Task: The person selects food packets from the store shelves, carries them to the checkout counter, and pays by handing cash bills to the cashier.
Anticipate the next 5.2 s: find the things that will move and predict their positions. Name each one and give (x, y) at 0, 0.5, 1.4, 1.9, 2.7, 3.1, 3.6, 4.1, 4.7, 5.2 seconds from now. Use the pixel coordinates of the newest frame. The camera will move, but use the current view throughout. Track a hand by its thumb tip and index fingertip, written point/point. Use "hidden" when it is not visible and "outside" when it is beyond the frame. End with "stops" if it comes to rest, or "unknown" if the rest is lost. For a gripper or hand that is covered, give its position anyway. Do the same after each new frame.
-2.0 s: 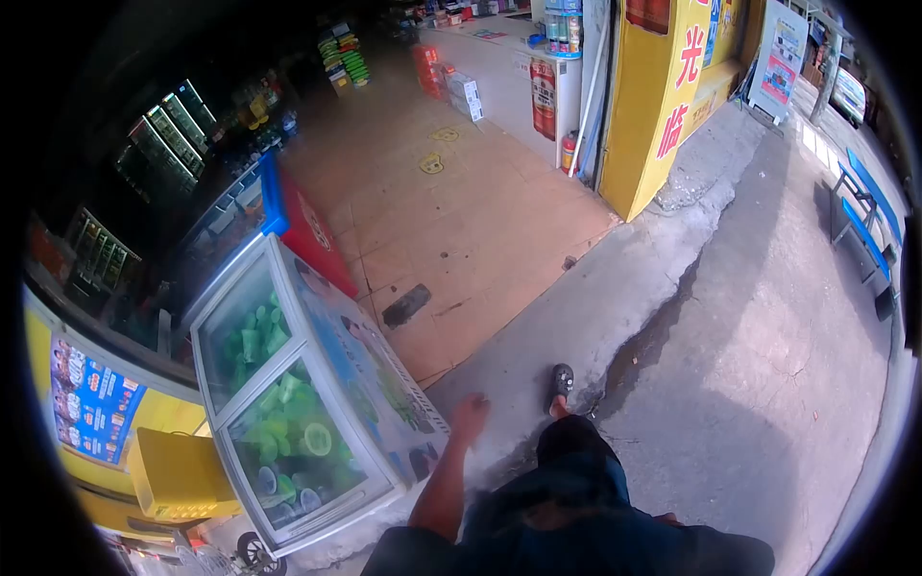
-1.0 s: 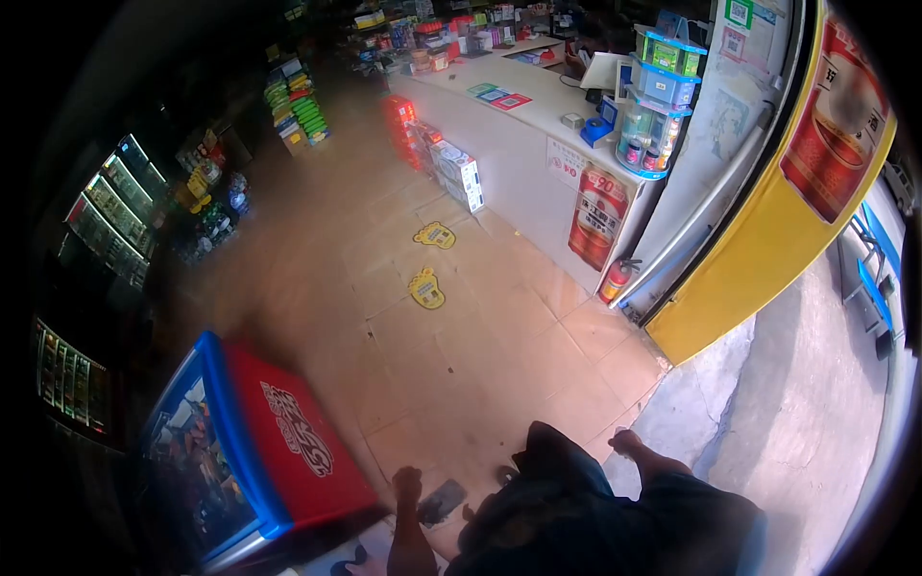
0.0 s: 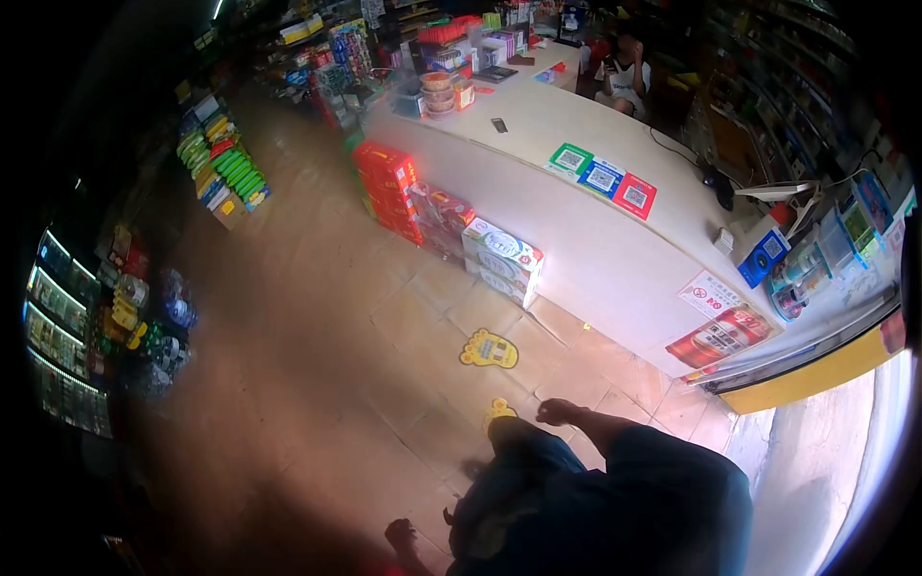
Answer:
left hand: (406, 522)/(407, 525) (334, 389)/(331, 391) (249, 195)/(249, 195) (255, 183)/(254, 185) (257, 125)/(256, 126) (256, 120)/(255, 121) (243, 97)/(243, 98) (249, 99)/(248, 100) (235, 85)/(236, 86) (237, 93)/(237, 94)
right hand: (535, 421)/(540, 415) (434, 274)/(443, 278) (344, 175)/(345, 177) (289, 115)/(292, 116) (303, 89)/(306, 90) (280, 79)/(282, 80) (289, 85)/(290, 86) (264, 74)/(266, 75) (269, 76)/(269, 76) (253, 69)/(254, 70)

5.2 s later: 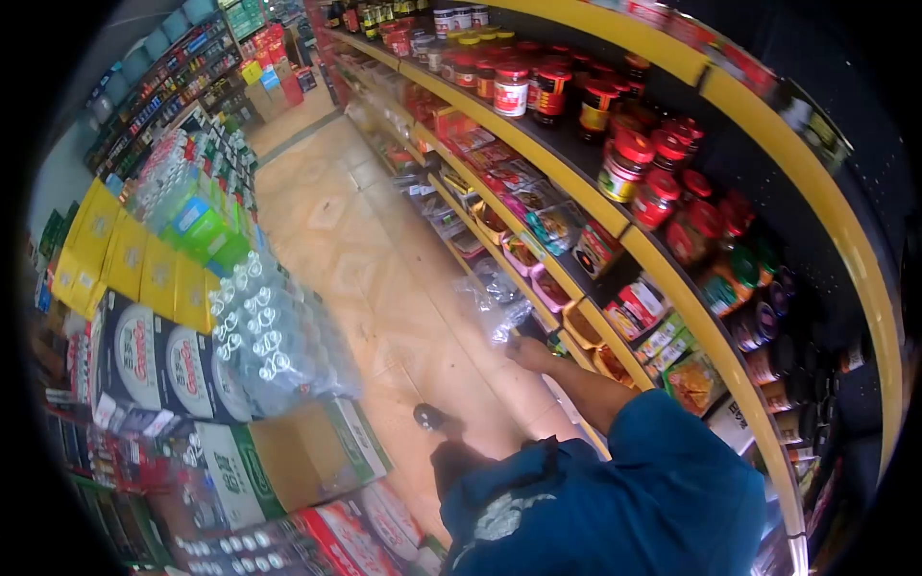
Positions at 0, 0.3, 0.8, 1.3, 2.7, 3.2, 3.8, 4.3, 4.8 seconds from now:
left hand: (456, 539)/(453, 540) (334, 404)/(335, 404) (235, 127)/(242, 127) (236, 84)/(240, 84) (253, 80)/(253, 81) (255, 104)/(254, 106) (248, 96)/(248, 97) (263, 75)/(264, 75) (264, 84)/(263, 86)
right hand: (508, 356)/(512, 354) (485, 346)/(490, 344) (444, 255)/(452, 257) (334, 141)/(338, 144) (311, 102)/(313, 103) (310, 78)/(312, 79) (295, 78)/(299, 79) (298, 68)/(299, 71) (302, 47)/(303, 48)

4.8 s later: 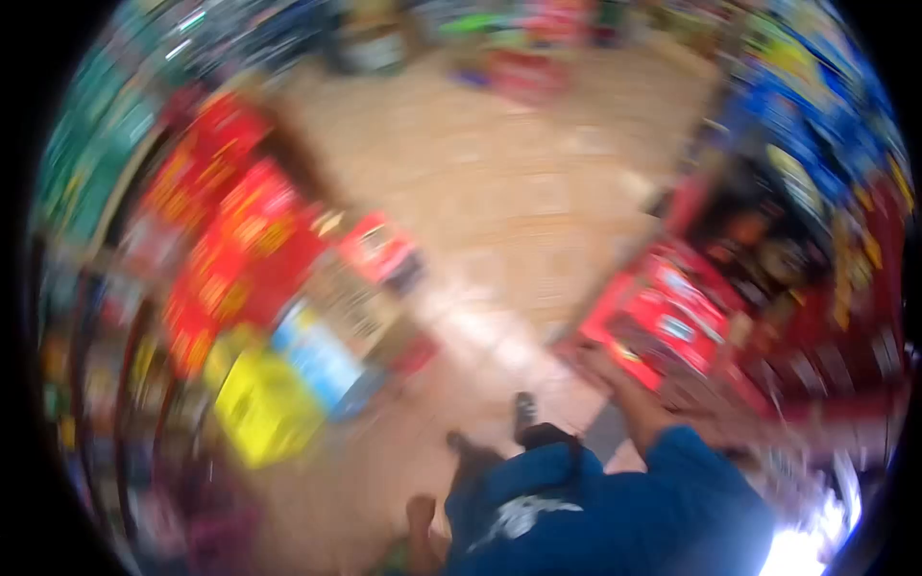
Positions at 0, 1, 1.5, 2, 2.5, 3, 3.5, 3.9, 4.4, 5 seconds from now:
left hand: (434, 500)/(433, 505) (393, 467)/(394, 466) (501, 495)/(499, 493) (640, 486)/(637, 481) (709, 541)/(708, 535) outside outside outside outside unknown
right hand: (577, 354)/(574, 349) (532, 476)/(535, 469) (615, 570)/(614, 567) outside outside outside outside outside unknown

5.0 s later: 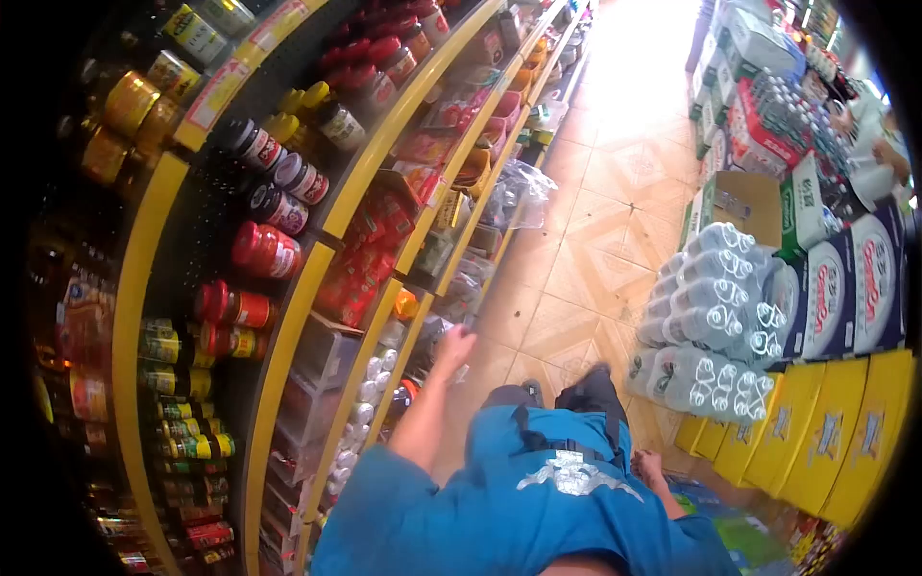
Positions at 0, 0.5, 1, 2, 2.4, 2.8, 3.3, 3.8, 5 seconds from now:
left hand: (472, 338)/(469, 334) (525, 251)/(521, 254) (490, 189)/(476, 187) (611, 280)/(610, 289) (583, 280)/(575, 290) (576, 312)/(566, 313) (548, 289)/(541, 294) (586, 205)/(578, 211) (592, 122)/(590, 125)
right hand: (635, 450)/(633, 454) (694, 278)/(694, 284) (646, 182)/(646, 188) (641, 141)/(642, 145) (616, 138)/(615, 143) (623, 171)/(623, 176) (656, 170)/(657, 176) (669, 120)/(670, 127) (658, 53)/(658, 59)

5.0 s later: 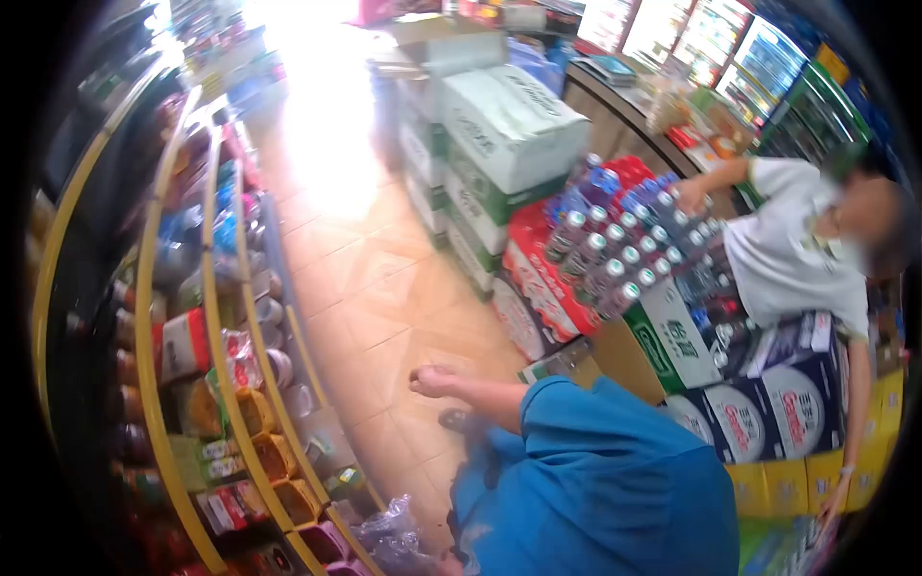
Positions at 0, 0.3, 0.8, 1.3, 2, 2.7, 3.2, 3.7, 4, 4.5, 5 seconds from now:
left hand: (432, 540)/(431, 538) (394, 540)/(395, 536) (514, 573)/(516, 574) (606, 554)/(605, 550) outside outside outside outside outside outside unknown
right hand: (412, 387)/(414, 384) (478, 418)/(475, 414) (436, 393)/(440, 390) outside outside unknown

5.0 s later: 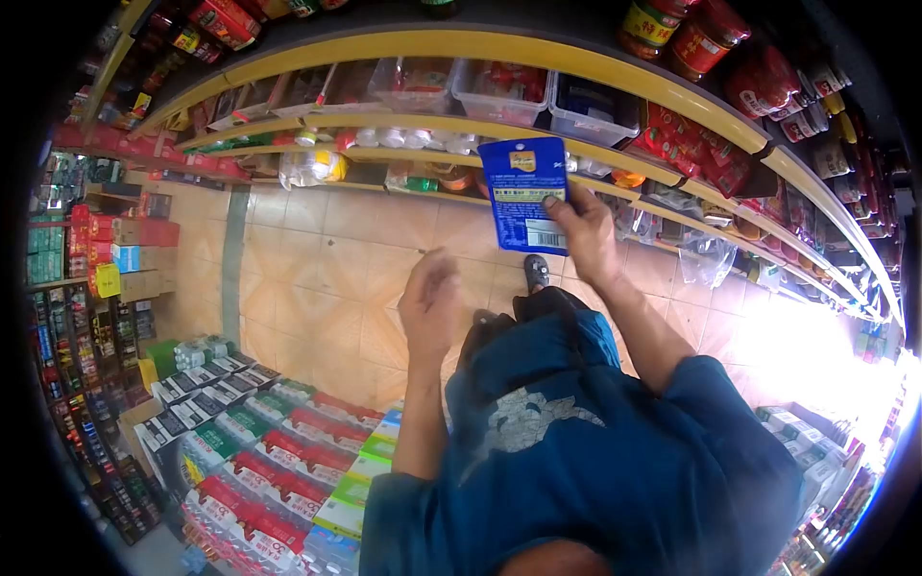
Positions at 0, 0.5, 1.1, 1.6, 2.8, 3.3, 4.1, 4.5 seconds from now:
blue food packet: (526, 194) (453, 248) (454, 256) (461, 259) (454, 255) (467, 286) (467, 278) (453, 299)
left hand: (457, 279)/(443, 252) (457, 275)/(444, 243) (451, 275)/(443, 248) (456, 277)/(450, 252) (451, 286)/(447, 272) (448, 296)/(442, 277) (469, 295)/(463, 279) (453, 315)/(446, 301)
right hand: (551, 202)/(545, 184) (507, 262)/(511, 228) (492, 262)/(484, 252) (483, 261)/(475, 242) (476, 310)/(455, 282) (488, 277)/(483, 253) (481, 275)/(477, 265) (467, 296)/(464, 282)

